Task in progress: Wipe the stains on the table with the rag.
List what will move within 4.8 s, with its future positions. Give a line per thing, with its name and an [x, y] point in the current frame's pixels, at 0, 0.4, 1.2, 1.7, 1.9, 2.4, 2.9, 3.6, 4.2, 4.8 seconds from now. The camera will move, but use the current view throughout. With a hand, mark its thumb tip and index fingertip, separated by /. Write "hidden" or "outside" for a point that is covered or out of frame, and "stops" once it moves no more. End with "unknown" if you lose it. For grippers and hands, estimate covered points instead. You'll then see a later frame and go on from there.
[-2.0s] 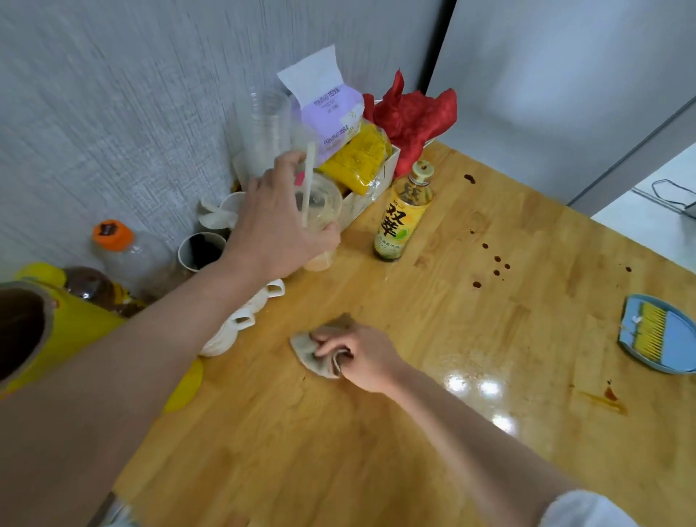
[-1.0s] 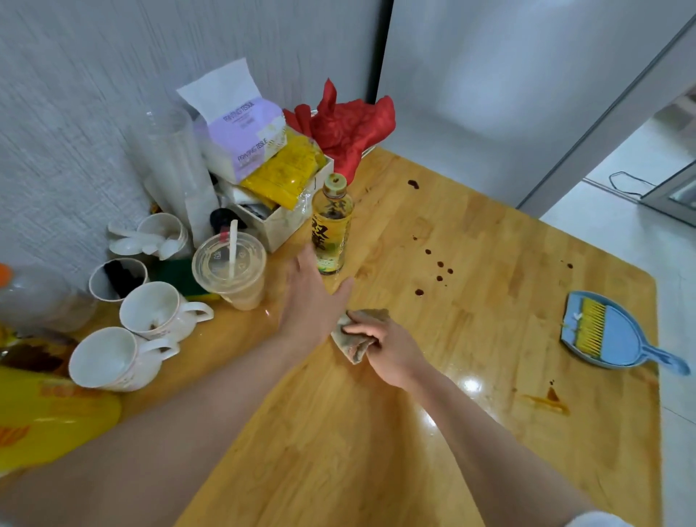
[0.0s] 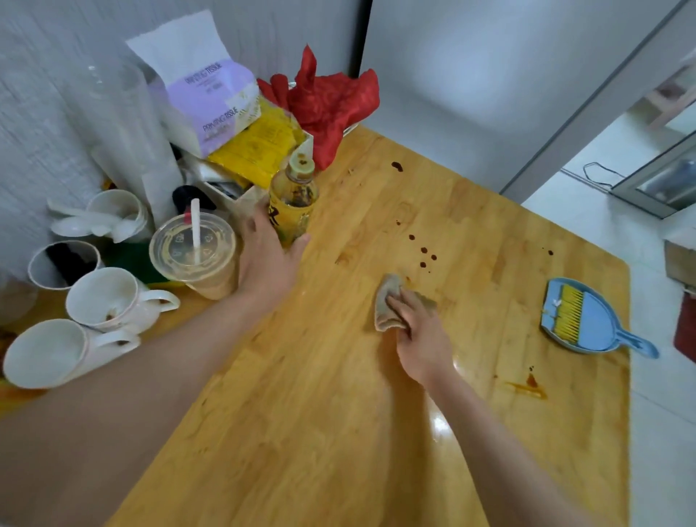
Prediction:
beige cleaning rag: [394, 304] [425, 314] [538, 444] [549, 385] [506, 497] outside outside [568, 400] [655, 293] [619, 298]
yellow-labelled tea bottle with gold cap: [291, 202] [277, 214] stops
blue dustpan with yellow-bristled brush: [584, 318] [584, 318] [584, 318] [584, 318] [584, 318] [584, 318] [584, 318] [584, 318] [584, 318] [582, 334]
left hand: [310, 229]/[267, 193] [297, 307]/[285, 274] [420, 423]/[405, 364] [442, 431]/[414, 367] [445, 433]/[416, 367] [457, 445]/[426, 384] [533, 522]/[491, 433] [527, 524]/[486, 434] [579, 365]/[584, 383] [561, 365]/[547, 364]
right hand: [403, 323]/[389, 295] [430, 338]/[421, 307] [562, 465]/[532, 438] [568, 407]/[543, 379] [536, 514]/[497, 506] outside outside [585, 413]/[556, 395] [651, 291]/[662, 284] [621, 291]/[619, 283]

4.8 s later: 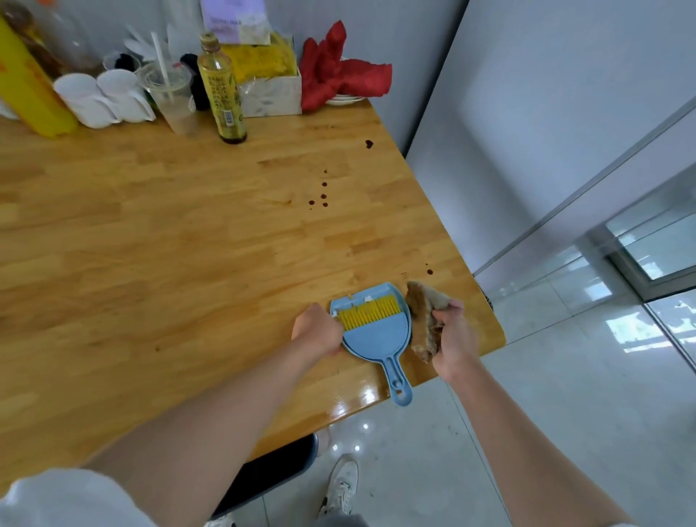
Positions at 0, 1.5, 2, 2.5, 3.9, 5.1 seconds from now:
beige cleaning rag: [425, 318] [383, 341] [379, 320] [376, 338] [392, 276] [401, 250]
blue dustpan with yellow-bristled brush: [374, 325] [131, 330] stops
left hand: [332, 327]/[331, 327] [289, 311]/[279, 261] [294, 309]/[283, 247] [292, 311]/[281, 248] [291, 310]/[288, 243] [290, 311]/[288, 246]
right hand: [434, 316]/[431, 301] [381, 358]/[382, 338] [381, 335]/[369, 329] [392, 351]/[376, 336] [402, 289]/[389, 273] [398, 257]/[394, 252]

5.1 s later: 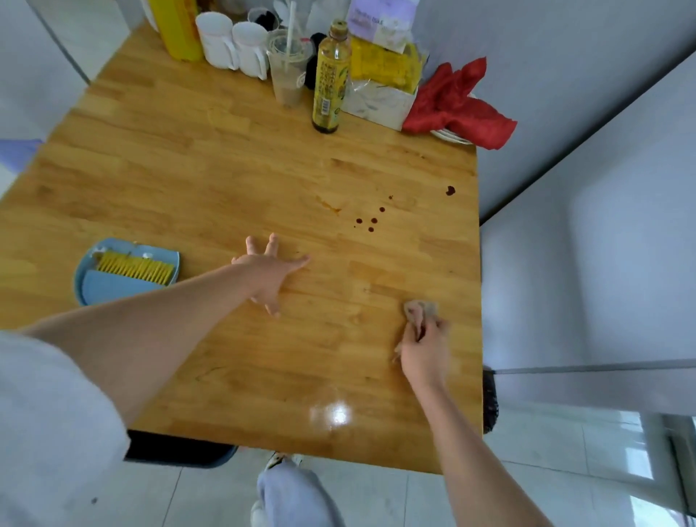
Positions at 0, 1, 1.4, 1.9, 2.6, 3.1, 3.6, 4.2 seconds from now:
beige cleaning rag: [419, 317] [364, 290] [430, 241] [385, 242] [420, 210] [333, 202] [296, 215] [443, 203]
left hand: [276, 319]/[310, 255] [283, 317]/[303, 250] [284, 319]/[299, 248] [274, 254]/[273, 205] [280, 254]/[272, 197] stops
right hand: [411, 324]/[412, 315] [368, 302]/[359, 296] [429, 246]/[424, 244] [383, 250]/[378, 250] [422, 215]/[417, 210] [336, 214]/[327, 210] [306, 219]/[292, 217] [447, 212]/[438, 211]

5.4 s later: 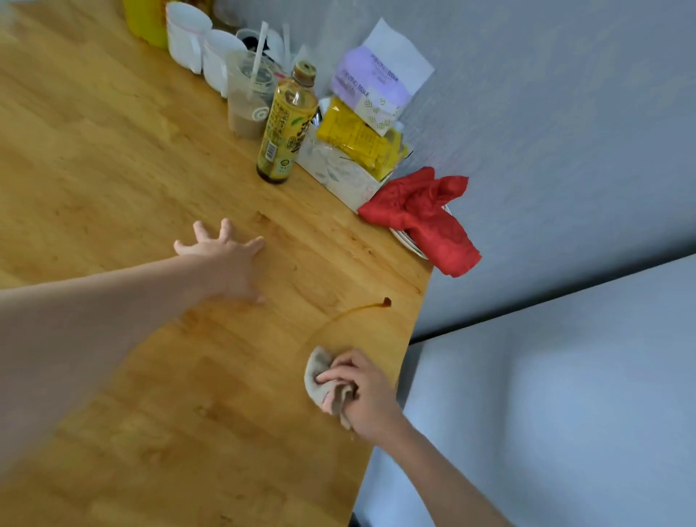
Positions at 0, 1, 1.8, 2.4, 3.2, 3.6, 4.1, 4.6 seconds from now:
beige cleaning rag: [326, 386] [401, 278] [360, 251] [299, 204] [258, 215] [353, 273] [333, 263] [222, 263]
left hand: [271, 298]/[263, 232] [269, 296]/[262, 232] [220, 225]/[235, 180] [213, 224]/[232, 180] [217, 230]/[232, 182] [195, 229]/[212, 202] [104, 253]/[119, 216] outside
right hand: [338, 387]/[318, 379] [402, 293]/[399, 284] [362, 261]/[355, 251] [308, 213]/[292, 207] [272, 220]/[250, 215] [359, 276]/[347, 276] [342, 267]/[330, 261] [239, 267]/[216, 268]

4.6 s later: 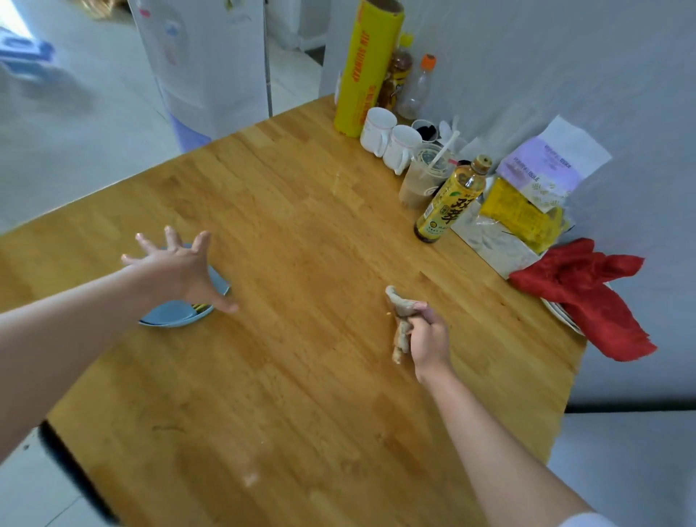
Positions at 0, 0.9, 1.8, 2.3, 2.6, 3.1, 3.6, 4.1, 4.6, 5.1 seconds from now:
beige cleaning rag: [402, 318] [419, 327] [407, 316] [398, 312] [431, 311] [392, 345] [387, 328] [519, 341] [433, 323] [443, 264]
blue dustpan with yellow-bristled brush: [182, 298] [312, 323] [325, 329] [319, 324] [251, 302] [298, 337] [295, 335] [228, 287] stops
left hand: [245, 310]/[206, 228] [309, 373]/[329, 270] [326, 375]/[345, 275] [327, 371]/[334, 271] [267, 351]/[253, 249] [302, 392]/[320, 283] [300, 388]/[309, 280] [335, 327]/[327, 252] [409, 282]/[409, 238] [407, 275]/[398, 230]
right hand: [412, 323]/[401, 323] [431, 326]/[414, 318] [418, 316]/[413, 311] [406, 316]/[411, 322] [440, 315]/[441, 316] [402, 342]/[392, 328] [398, 325]/[389, 327] [527, 340]/[516, 322] [443, 327]/[428, 320] [450, 273]/[438, 262]

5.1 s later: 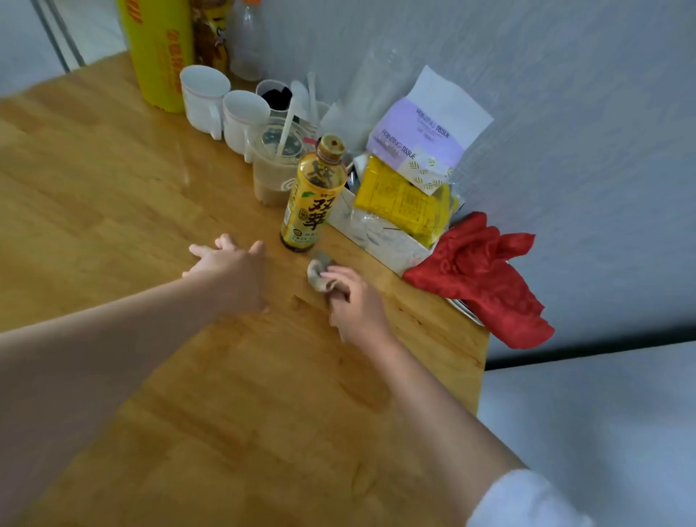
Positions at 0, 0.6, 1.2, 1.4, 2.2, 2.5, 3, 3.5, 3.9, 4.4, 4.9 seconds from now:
beige cleaning rag: [324, 278] [432, 349] [473, 366] [467, 384] [403, 304] [472, 342] [381, 294] [348, 305] [303, 232] [453, 346] [453, 358]
yellow-labelled tea bottle with gold cap: [312, 197] [312, 197] [312, 197] [312, 197] [312, 197] [312, 197] [312, 197] [318, 188] [252, 194] [333, 208] [361, 218]
left hand: [275, 307]/[257, 244] [294, 328]/[300, 268] [318, 351]/[311, 271] [318, 352]/[310, 271] [314, 351]/[313, 272] [313, 351]/[311, 272] [308, 345]/[303, 269] [333, 231]/[289, 196] [269, 230]/[229, 198] [334, 243]/[307, 216] [300, 314]/[303, 275]
right hand: [333, 289]/[318, 276] [438, 365]/[428, 343] [490, 376]/[477, 367] [486, 388]/[517, 371] [372, 323]/[382, 296] [451, 350]/[474, 339] [375, 321]/[373, 286] [349, 333]/[337, 300] [292, 255]/[292, 220] [435, 362]/[450, 336] [437, 372]/[447, 346]

